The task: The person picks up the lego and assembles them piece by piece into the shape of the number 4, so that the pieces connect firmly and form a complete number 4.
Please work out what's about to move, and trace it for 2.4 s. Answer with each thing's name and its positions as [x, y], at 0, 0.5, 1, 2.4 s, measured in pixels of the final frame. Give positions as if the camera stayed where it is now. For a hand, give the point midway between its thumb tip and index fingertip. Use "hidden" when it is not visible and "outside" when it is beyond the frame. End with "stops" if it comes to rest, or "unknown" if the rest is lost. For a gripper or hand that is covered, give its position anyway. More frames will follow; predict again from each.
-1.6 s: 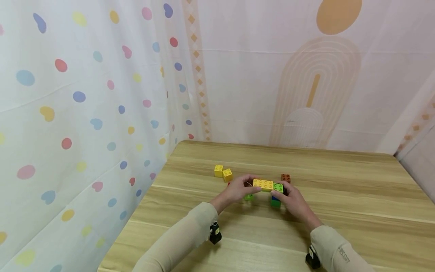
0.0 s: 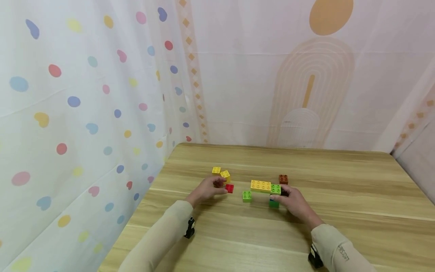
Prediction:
small red brick: [230, 188] [230, 188] [230, 188] [241, 171]
left hand: [217, 185] [219, 186] [220, 187] [232, 172]

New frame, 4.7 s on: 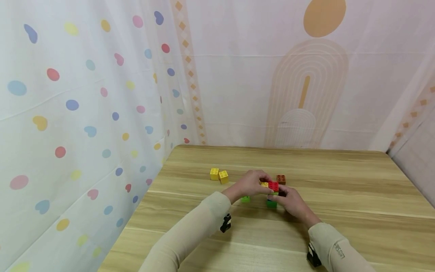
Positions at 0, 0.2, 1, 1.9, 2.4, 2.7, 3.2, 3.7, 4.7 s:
left hand: [262, 187] [262, 188] [262, 188] [261, 189] [262, 188] [263, 189] [263, 189] [263, 189] [233, 161]

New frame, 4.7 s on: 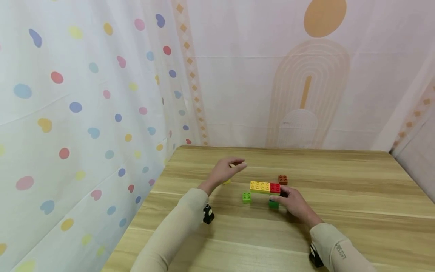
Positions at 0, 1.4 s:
left hand: [235, 162] [206, 171]

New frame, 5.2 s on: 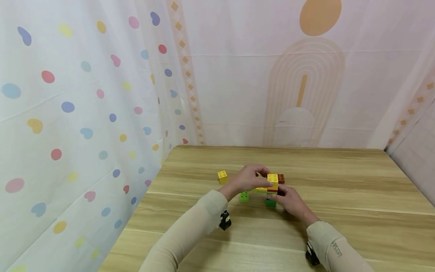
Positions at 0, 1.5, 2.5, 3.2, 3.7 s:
left hand: [262, 180] [261, 180] [262, 180] [241, 162] [218, 159]

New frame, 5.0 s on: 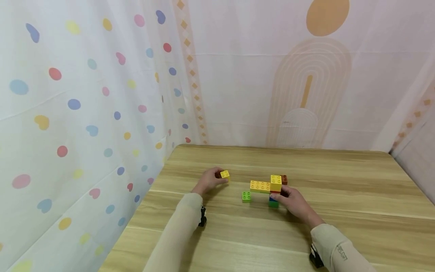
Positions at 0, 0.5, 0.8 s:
yellow cube brick: [225, 175] [224, 174] [228, 166]
left hand: [216, 176] [216, 174] [219, 165]

